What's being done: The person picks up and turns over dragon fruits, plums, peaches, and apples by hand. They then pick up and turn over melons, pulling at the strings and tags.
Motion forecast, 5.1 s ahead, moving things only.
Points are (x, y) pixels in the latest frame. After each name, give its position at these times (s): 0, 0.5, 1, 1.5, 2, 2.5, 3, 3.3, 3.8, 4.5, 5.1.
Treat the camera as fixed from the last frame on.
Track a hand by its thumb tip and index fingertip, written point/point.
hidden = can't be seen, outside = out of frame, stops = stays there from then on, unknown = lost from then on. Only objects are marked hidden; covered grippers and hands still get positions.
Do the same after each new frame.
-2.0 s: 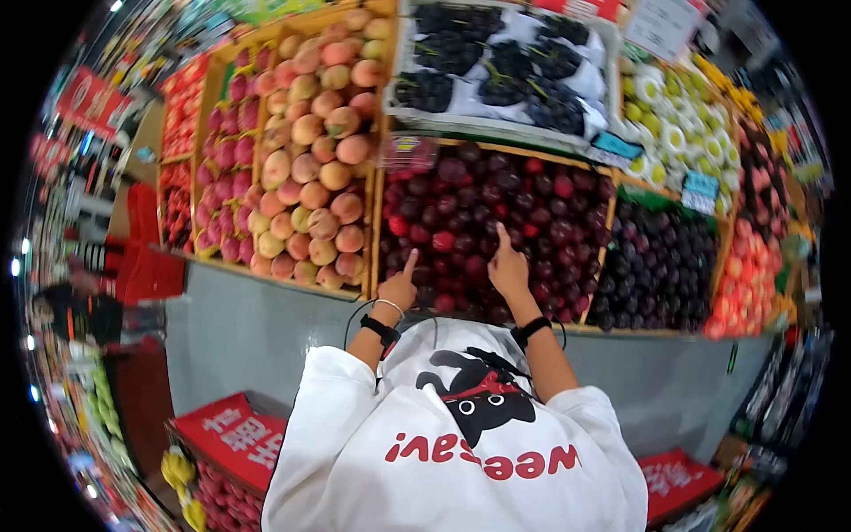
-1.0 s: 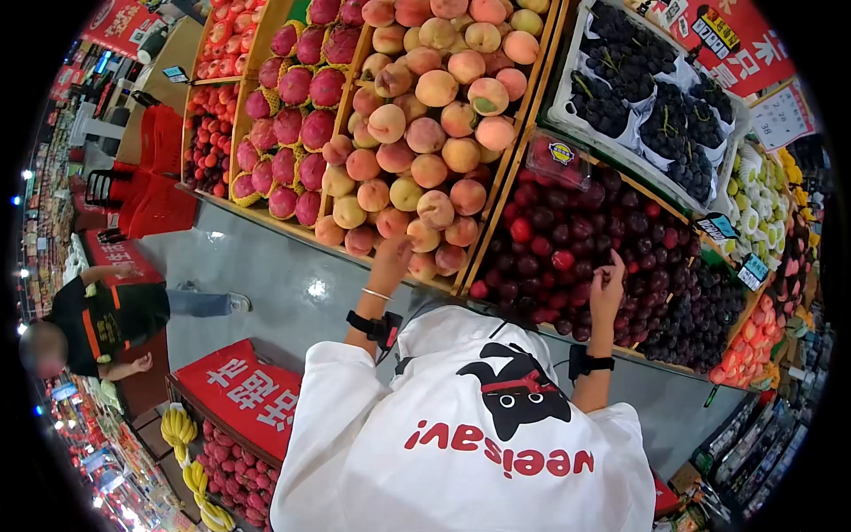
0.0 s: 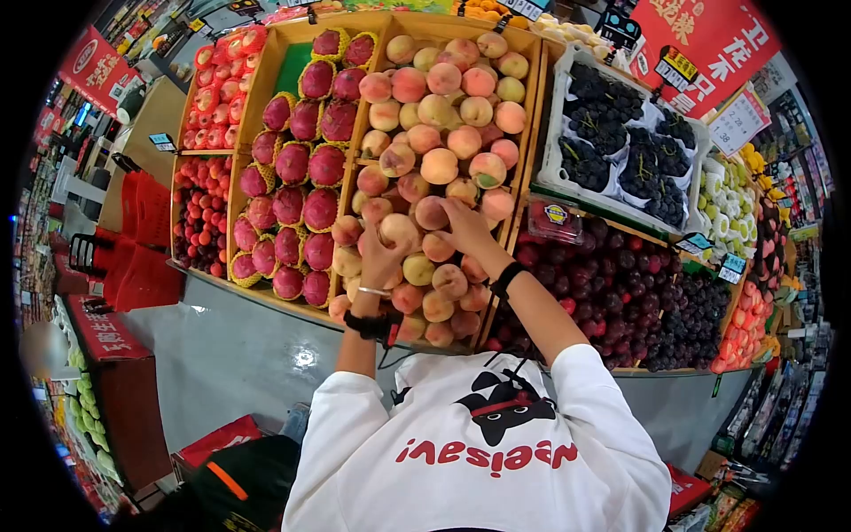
pale pink peach: (432, 213) (435, 206) (502, 236) (529, 243) (448, 263) (444, 272) (453, 273) (490, 246) (498, 241) (497, 241) (495, 248)
cream and pink peach: (398, 231) (368, 263) (429, 206) stops
left hand: (409, 237)/(385, 215) (376, 267)/(356, 249) (437, 222)/(423, 190) (465, 239)/(462, 209) (458, 277)/(444, 233) (453, 295)/(443, 244) (449, 275)/(450, 246) (435, 257)/(429, 235) (442, 278)/(442, 262) (458, 297)/(447, 263) (389, 311)/(380, 291)
right hand: (440, 233)/(441, 201) (425, 214)/(437, 195) (541, 220)/(490, 229) (568, 243)/(520, 239) (477, 259)/(451, 276) (451, 280)/(442, 268) (461, 276)/(459, 258) (489, 255)/(499, 243) (492, 260)/(518, 236) (493, 258)/(518, 234) (506, 272)/(519, 247)

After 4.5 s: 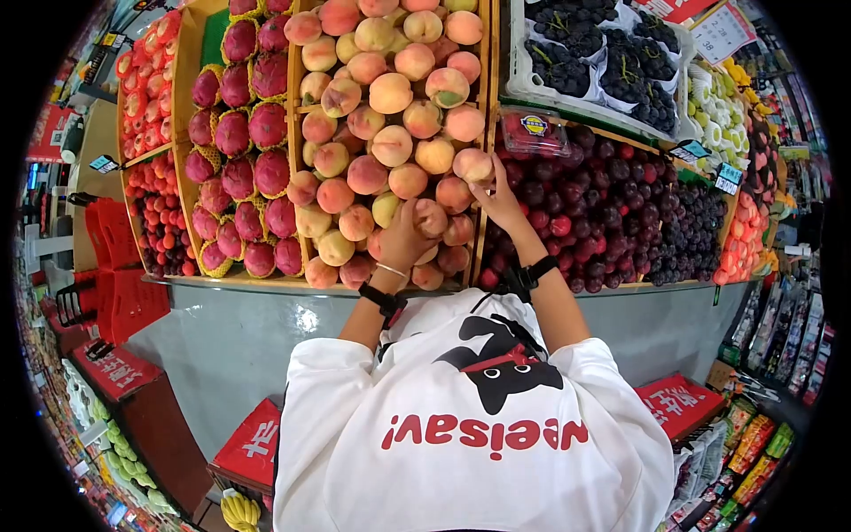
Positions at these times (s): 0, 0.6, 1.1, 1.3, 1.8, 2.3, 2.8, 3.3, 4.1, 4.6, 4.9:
pale pink peach: (472, 165) (470, 173) (470, 173) (470, 173) (470, 173) (470, 173) (470, 173) (474, 171) (480, 168) (472, 169) (460, 54)
mottled pink peach: (428, 218) (425, 217) (425, 217) (425, 217) (428, 224) (448, 212) (416, 216) (424, 219) stops
left hand: (439, 235)/(419, 198) (368, 264)/(353, 245) (361, 237)/(342, 215) (357, 241)/(340, 225) (347, 247)/(336, 229) (348, 248)/(337, 228) (350, 250)/(338, 228) (350, 248)/(338, 229) (351, 250)/(337, 230) (323, 232)/(312, 217) (321, 216)/(291, 207)
right hand: (471, 184)/(494, 153) (488, 197)/(498, 167) (493, 200)/(496, 181) (455, 220)/(458, 201) (430, 241)/(418, 205) (471, 194)/(434, 215) (425, 240)/(418, 206) (482, 256)/(476, 228) (462, 183)/(487, 151) (462, 185)/(482, 149) (454, 62)/(467, 49)

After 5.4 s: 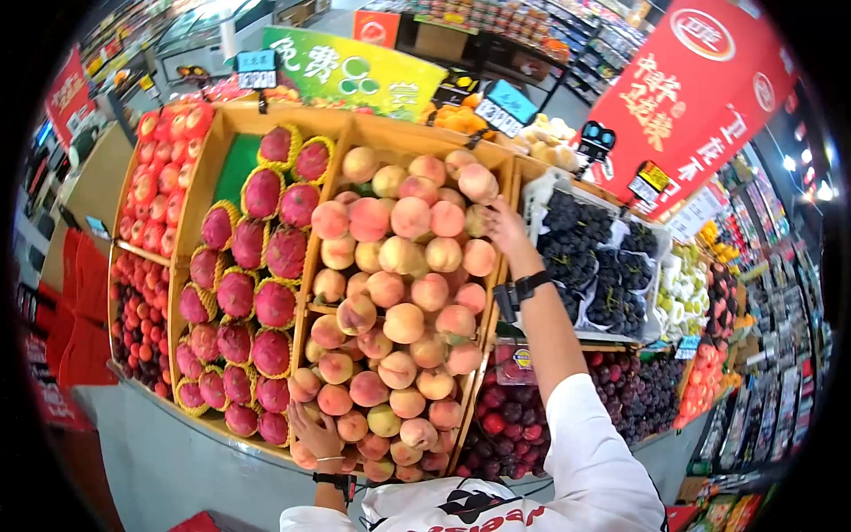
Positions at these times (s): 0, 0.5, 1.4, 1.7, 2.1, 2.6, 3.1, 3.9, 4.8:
pale pink peach: (477, 182) (473, 200) stops
large rosy peach: (411, 217) (409, 217) (449, 272) (465, 297) (480, 301) (466, 309) (435, 309) (437, 316) (437, 316)
right hand: (496, 196)/(484, 202) (420, 237)/(408, 203) (485, 275)/(434, 265) (512, 294)/(437, 303) (520, 308)/(459, 301) (457, 327)/(468, 291) (427, 339)/(433, 301) (441, 402)/(454, 411) (561, 439)/(569, 429)

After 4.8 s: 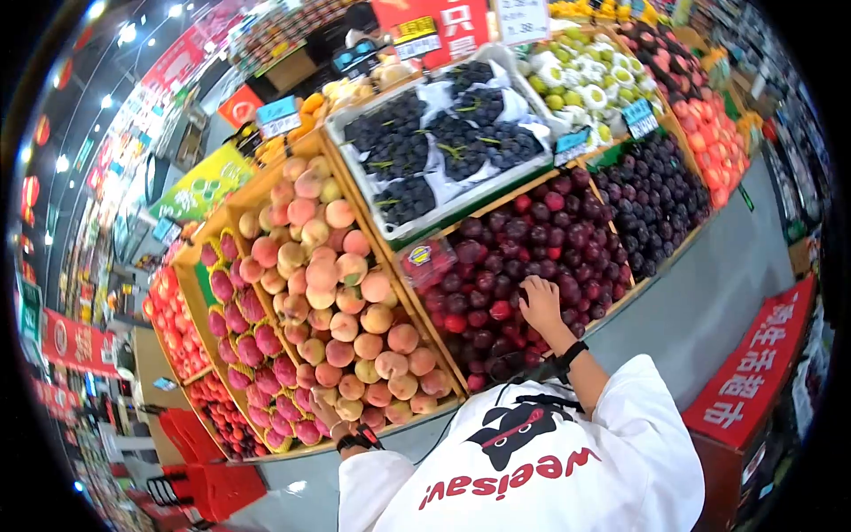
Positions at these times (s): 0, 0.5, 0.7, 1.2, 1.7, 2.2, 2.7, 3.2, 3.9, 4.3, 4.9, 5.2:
left hand: (322, 392)/(317, 388) (474, 357)/(468, 339) (509, 361)/(508, 345) (526, 379)/(532, 365) (525, 374)/(533, 366) (537, 369)/(540, 362) (568, 346)/(577, 314) (570, 344)/(579, 316) (600, 334)/(596, 322) (636, 334)/(633, 324) (711, 268)/(706, 265) (713, 233)/(709, 229)
right hand: (520, 302)/(520, 288) (557, 314)/(553, 304) (578, 309)/(577, 303) (568, 344)/(566, 341) (562, 351)/(560, 334) (588, 340)/(584, 317) (598, 341)/(603, 309) (605, 334)/(604, 310) (692, 322)/(700, 307) (719, 342)/(721, 333) (752, 346)/(752, 344) (761, 313)/(761, 311)

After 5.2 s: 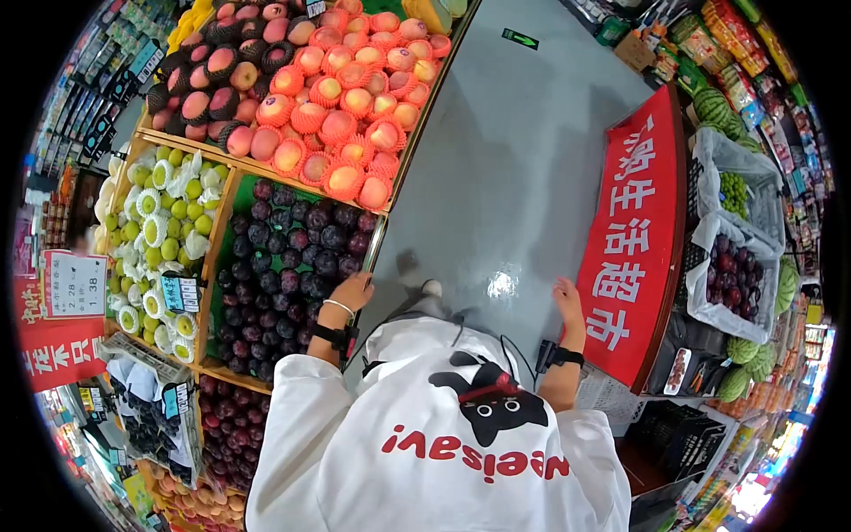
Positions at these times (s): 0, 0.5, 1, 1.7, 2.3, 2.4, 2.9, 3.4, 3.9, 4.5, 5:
yellow-red apple in red foam net: (343, 180) (343, 180) (343, 180) (343, 185) (343, 179) (344, 175) (362, 176) (355, 174) (362, 181) (339, 159) (354, 163)
left hand: (372, 288)/(371, 274) (346, 197)/(333, 194) (352, 196)/(340, 200) (344, 197)/(329, 198) (346, 174)/(326, 185) (343, 167)/(331, 175) (342, 172)/(356, 175) (338, 176)/(347, 176) (341, 185)/(349, 182) (310, 177)/(324, 170) (324, 160)/(295, 171)
right hand: (556, 288)/(557, 278) (520, 189)/(517, 181) (418, 123)/(408, 122) (334, 163)/(335, 163) (331, 159)/(335, 159) (330, 158)/(333, 159) (337, 163)/(334, 157) (340, 165)/(322, 167) (374, 171)/(323, 172) (358, 158)/(313, 163) (372, 161)/(339, 166)

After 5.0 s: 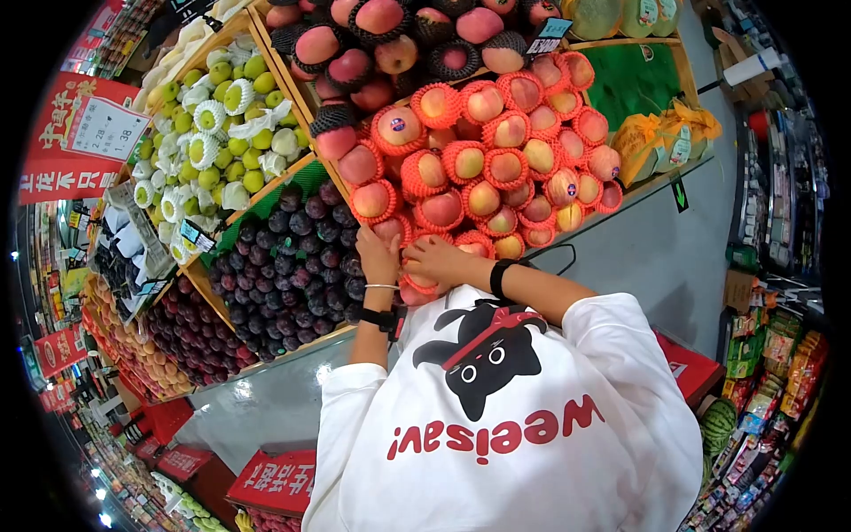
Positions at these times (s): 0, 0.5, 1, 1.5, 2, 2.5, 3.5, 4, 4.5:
yellow-red apple in red foam net: (420, 273) (424, 271) (389, 260) (398, 258) (408, 261) stops
red apple in red foam net: (387, 233) (371, 250) (338, 298) (357, 251) (381, 237) (384, 236) (390, 231) stops
left hand: (401, 236)/(367, 223) (382, 247)/(353, 240) (340, 290)/(320, 296) (374, 251)/(340, 238) (395, 238)/(362, 219) (401, 241)/(361, 219) (404, 241)/(369, 213) (428, 248)/(418, 223) (477, 262)/(481, 230)
right hand: (435, 288)/(404, 270) (441, 287)/(408, 274) (404, 275)/(373, 256) (415, 273)/(389, 258) (449, 264)/(435, 248) (483, 262)/(477, 254) (484, 261)/(475, 241) (503, 259)/(504, 250) (493, 262)/(500, 254)

